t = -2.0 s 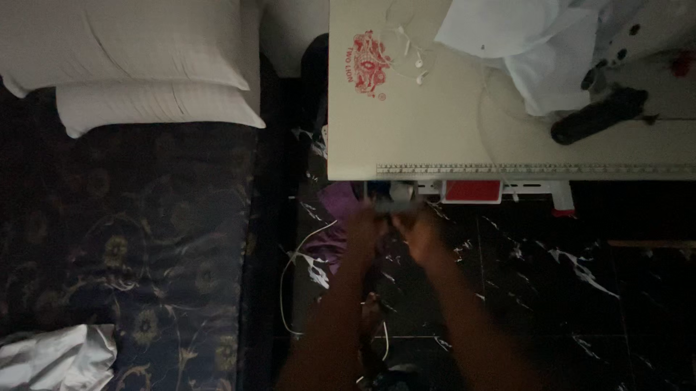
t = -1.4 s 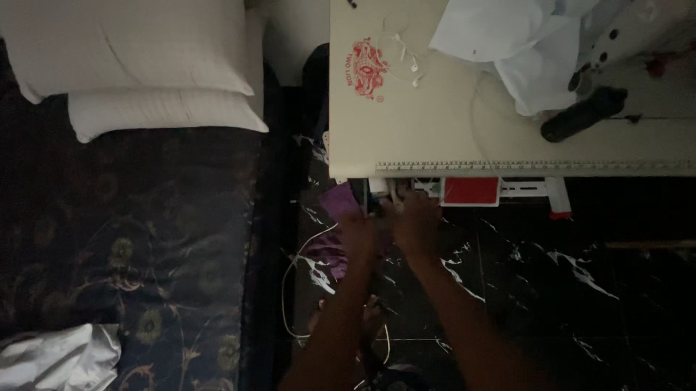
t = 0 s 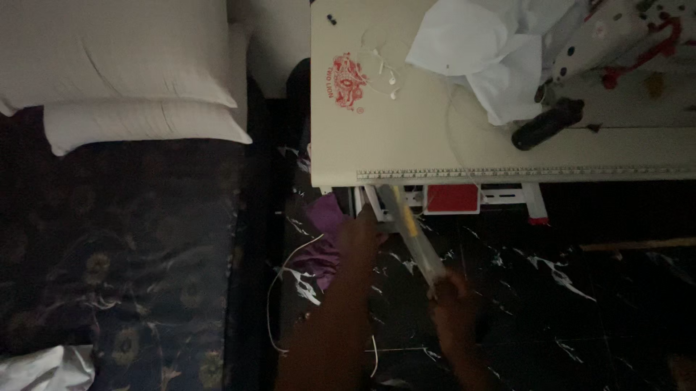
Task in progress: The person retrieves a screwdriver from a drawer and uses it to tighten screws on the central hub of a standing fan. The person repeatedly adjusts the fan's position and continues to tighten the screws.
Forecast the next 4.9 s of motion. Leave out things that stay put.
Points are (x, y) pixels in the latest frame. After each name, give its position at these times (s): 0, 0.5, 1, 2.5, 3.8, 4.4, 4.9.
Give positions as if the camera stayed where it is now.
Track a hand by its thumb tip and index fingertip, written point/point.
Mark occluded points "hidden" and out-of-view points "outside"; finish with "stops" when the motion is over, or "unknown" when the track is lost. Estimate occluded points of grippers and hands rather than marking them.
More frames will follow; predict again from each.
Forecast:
clear plastic tool bag: (413, 234) (411, 231) (322, 222) hidden hidden hidden hidden
left hand: (368, 208)/(376, 214) (350, 205)/(369, 220) (258, 244)/(282, 236) unknown
right hand: (441, 282)/(439, 277) (440, 275)/(433, 277) (374, 250)/(372, 261) unknown

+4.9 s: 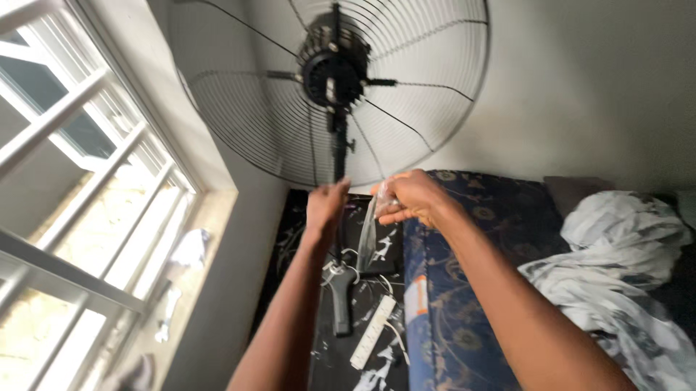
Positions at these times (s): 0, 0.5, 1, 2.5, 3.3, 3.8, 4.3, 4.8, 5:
clear plastic tool bag: (369, 230) (329, 195) (318, 176) (434, 229) (490, 334) (486, 336) hidden hidden hidden
long black-handled screwdriver: hidden hidden hidden hidden hidden hidden (410, 144) (394, 110) (412, 102)
black standing fan: (333, 72) (333, 72) (333, 72) (333, 72) (333, 72) (333, 72) (333, 72) (333, 72) (385, 31)
left hand: (348, 176)/(347, 197) (263, 189)/(286, 184) (232, 155)/(252, 161) (387, 218)/(396, 224) (462, 314)/(457, 314) (473, 308)/(476, 314) (396, 138)/(391, 163) (375, 33)/(391, 72) (367, 29)/(383, 64)
right hand: (385, 188)/(374, 193) (379, 178)/(367, 178) (370, 175)/(363, 180) (470, 233)/(461, 229) (533, 355)/(530, 360) (518, 331)/(504, 327) (412, 118)/(390, 126) (395, 133)/(378, 158) (414, 133)/(399, 128)

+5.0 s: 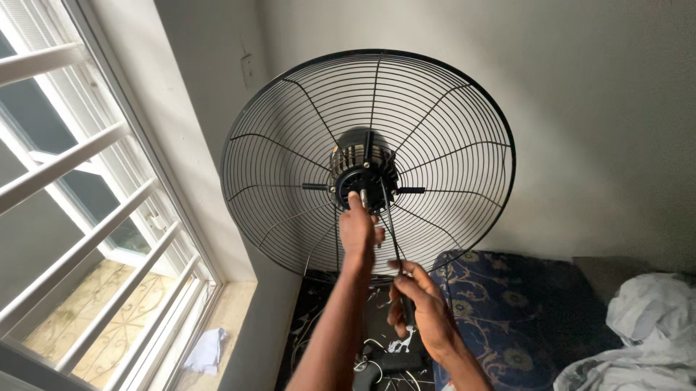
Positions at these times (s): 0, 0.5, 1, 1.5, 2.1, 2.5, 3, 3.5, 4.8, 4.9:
long black-handled screwdriver: (396, 250) (401, 252) (400, 244) (405, 251) (404, 248) (400, 252) (398, 251) (393, 240) (389, 233) (386, 232)
left hand: (351, 193)/(367, 216) (360, 188)/(371, 205) (368, 192)/(375, 213) (362, 195)/(369, 214) (359, 194)/(367, 215) (360, 192)/(369, 210) (360, 190)/(369, 207) (363, 191)/(372, 210) (367, 189)/(376, 205) (368, 187)/(378, 207)
right hand: (403, 278)/(390, 269) (415, 268)/(396, 259) (415, 265)/(397, 255) (413, 273)/(401, 261) (412, 269)/(403, 257) (411, 273)/(400, 260) (408, 273)/(398, 261) (408, 258)/(392, 250) (396, 247)/(385, 243) (387, 242)/(378, 238)

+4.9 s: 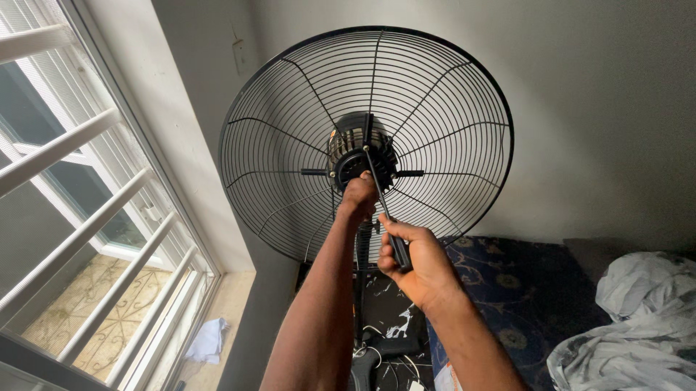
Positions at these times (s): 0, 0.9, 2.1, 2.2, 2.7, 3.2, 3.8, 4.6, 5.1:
long black-handled screwdriver: (387, 212) (395, 194) (398, 183) (398, 182) (405, 180) (433, 218) (430, 261) (427, 259) (423, 260)
black standing fan: (362, 165) (363, 161) (371, 154) (374, 154) (373, 158) (375, 164) (357, 182) (367, 185) (367, 185)
left hand: (368, 172)/(377, 192) (369, 180)/(369, 184) (382, 165)/(379, 174) (385, 167)/(380, 175) (383, 166)/(381, 179) (374, 171)/(391, 194) (390, 184)/(416, 186) (397, 223)/(408, 222) (397, 211)/(407, 210)
right hand: (389, 221)/(379, 218) (393, 210)/(399, 193) (398, 182)/(392, 182) (394, 184)/(392, 181) (398, 184)/(404, 200) (427, 235)/(424, 223) (440, 283)/(421, 277) (444, 284)/(423, 276) (436, 280)/(420, 270)

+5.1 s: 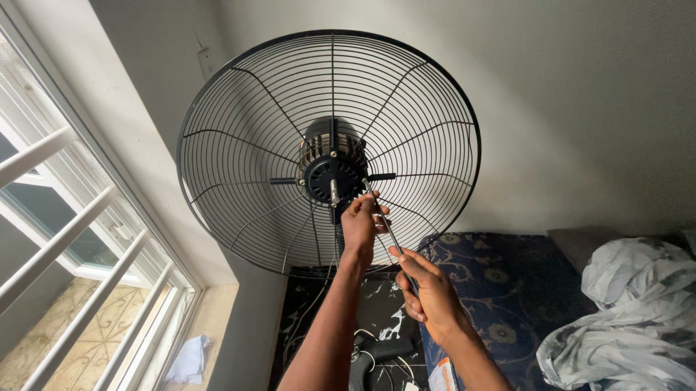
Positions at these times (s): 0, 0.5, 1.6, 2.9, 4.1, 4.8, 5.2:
long black-handled screwdriver: (394, 241) (392, 235) (388, 217) (396, 218) (402, 221) (398, 226) (400, 236)
left hand: (368, 196)/(379, 194) (372, 193)/(382, 193) (333, 167)/(348, 182) (396, 201)/(396, 207) (388, 208)/(402, 210) (389, 203)/(397, 208) (391, 207)/(402, 213)
right hand: (403, 259)/(390, 251) (398, 255)/(388, 246) (388, 234)/(394, 215) (400, 249)/(412, 232) (419, 257)/(421, 254) (414, 263)/(426, 253) (409, 271)/(422, 254)

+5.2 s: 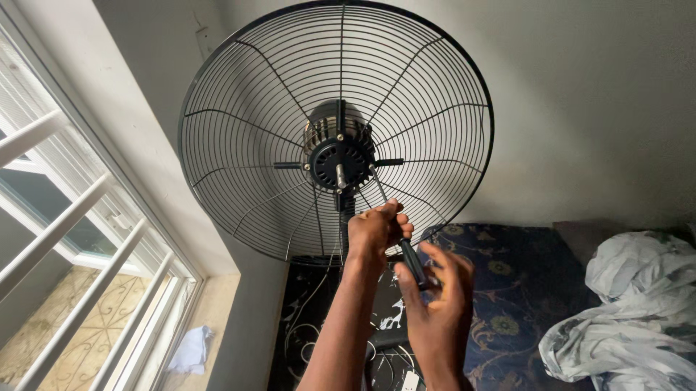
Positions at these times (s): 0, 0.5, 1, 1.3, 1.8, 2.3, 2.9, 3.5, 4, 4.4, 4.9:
long black-handled screwdriver: (399, 229) (397, 231) (396, 242) (392, 250) (390, 279) (388, 289) (192, 288) (119, 344) (143, 342) (164, 339) (152, 344)
small silver screw: (372, 165) (367, 167) (359, 174) (348, 181) (339, 214) (305, 230) (181, 305) (122, 373) (141, 378) (154, 372) hidden
left hand: (388, 200)/(400, 205) (386, 199)/(399, 205) (359, 177)/(367, 188) (343, 183)/(347, 185) (335, 218)/(341, 211) (299, 237)/(304, 227) (169, 309)/(180, 303) (118, 380)/(127, 375) (138, 390)/(136, 379) (150, 385)/(145, 377) (146, 380)/(144, 375)
right hand: (411, 264)/(423, 247) (405, 268)/(416, 249) (416, 269)/(414, 257) (410, 273)/(410, 262) (426, 307)/(413, 300) (387, 307)/(375, 306) (184, 315)/(182, 303) (116, 371)/(118, 362) (137, 376)/(141, 365) (154, 367)/(158, 361) (146, 363)/(147, 361)

